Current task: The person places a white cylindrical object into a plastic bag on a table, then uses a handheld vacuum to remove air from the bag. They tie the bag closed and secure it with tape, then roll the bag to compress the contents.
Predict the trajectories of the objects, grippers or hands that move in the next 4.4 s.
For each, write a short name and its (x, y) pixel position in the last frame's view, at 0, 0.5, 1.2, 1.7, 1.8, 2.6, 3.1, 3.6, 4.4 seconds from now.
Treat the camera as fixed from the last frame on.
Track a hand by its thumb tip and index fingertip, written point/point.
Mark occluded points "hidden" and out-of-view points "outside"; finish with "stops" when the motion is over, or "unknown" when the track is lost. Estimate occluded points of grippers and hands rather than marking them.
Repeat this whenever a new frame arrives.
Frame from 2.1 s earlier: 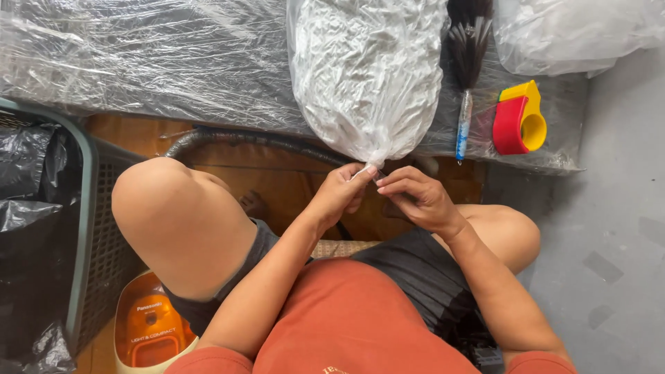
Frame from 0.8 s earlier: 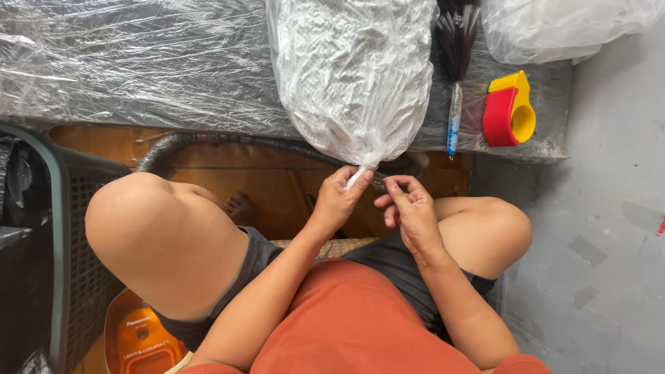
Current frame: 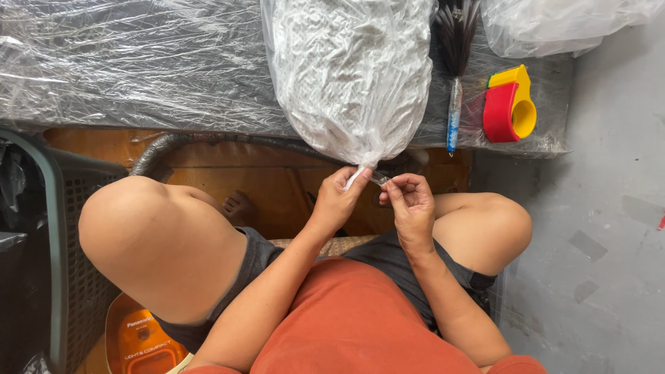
white pillow in clear plastic bag: (349, 57) (350, 58) (352, 57) (350, 53) (349, 54) (358, 10) (359, 9) (365, 6) (393, 6)
left hand: (366, 171)/(367, 180) (368, 168)/(369, 183) (372, 170)/(375, 181) (371, 169)/(375, 181) (368, 169)/(373, 182) (367, 169)/(368, 188) (362, 170)/(363, 191) (375, 172)/(362, 197) (408, 166)/(368, 168)
right hand: (392, 183)/(396, 178) (386, 181)/(382, 172) (384, 177)/(391, 191) (375, 185)/(385, 169) (377, 180)/(381, 176) (365, 171)/(359, 182) (365, 179)/(366, 172) (367, 180)/(382, 153) (401, 153)/(406, 144)

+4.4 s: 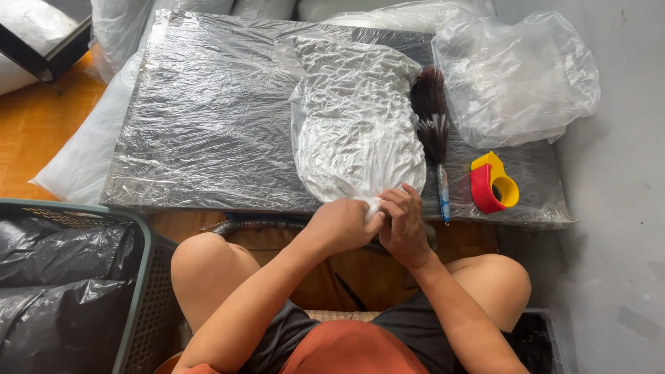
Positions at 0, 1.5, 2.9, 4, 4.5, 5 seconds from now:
white pillow in clear plastic bag: (359, 125) (349, 110) (352, 100) (350, 89) (339, 143) (341, 141)
left hand: (383, 219)/(360, 227) (362, 186)/(357, 163) (349, 171)/(360, 117) (361, 147)/(355, 112) (360, 201)/(350, 161) (360, 196)/(343, 167)
right hand: (379, 211)/(381, 204) (354, 185)/(367, 145) (359, 126)/(370, 134) (367, 151)/(365, 100) (376, 205)/(371, 146) (370, 202)/(365, 157)

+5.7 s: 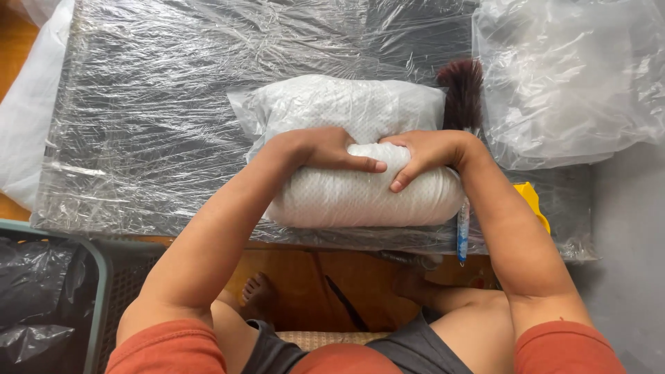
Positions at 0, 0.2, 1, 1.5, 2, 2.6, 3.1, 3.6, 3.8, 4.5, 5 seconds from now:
white pillow in clear plastic bag: (355, 152) (356, 154) (355, 151) (353, 146) (353, 132) (356, 117) (355, 117) (348, 125) (348, 136) (359, 175) (354, 168)
left hand: (386, 171)/(353, 168) (389, 180)/(359, 150) (379, 202)/(367, 129) (384, 188)/(366, 122) (391, 140)/(362, 99) (389, 83)/(362, 66) (390, 84)/(347, 83) (390, 106)/(354, 82) (389, 145)/(357, 103) (373, 169)/(360, 116) (361, 134)/(360, 119)
right hand: (394, 192)/(371, 157) (396, 194)/(371, 158) (366, 197)/(374, 123) (360, 151)/(381, 122) (359, 105)/(373, 105) (363, 68)/(379, 94) (367, 65)/(378, 81) (367, 82)/(372, 85) (367, 118)/(378, 100) (362, 230)/(385, 168) (363, 221)/(389, 159)

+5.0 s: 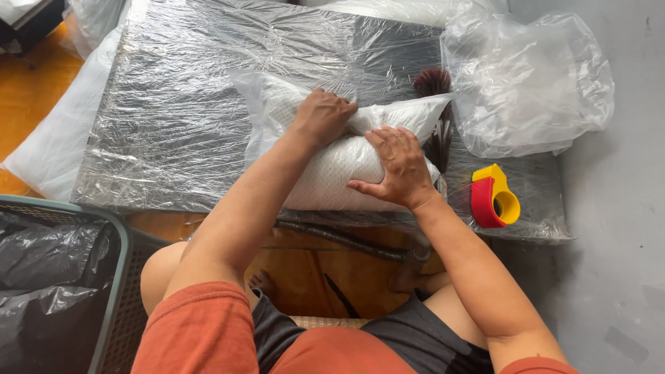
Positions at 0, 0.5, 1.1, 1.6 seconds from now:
white pillow in clear plastic bag: (341, 151) (342, 153) (338, 173) (341, 179)
left hand: (347, 129)/(346, 115) (373, 163)/(346, 115) (351, 207)/(343, 141) (355, 216)/(344, 156)
right hand: (347, 188)/(366, 134) (352, 177)/(372, 140) (346, 186)/(351, 110) (360, 226)/(356, 146)

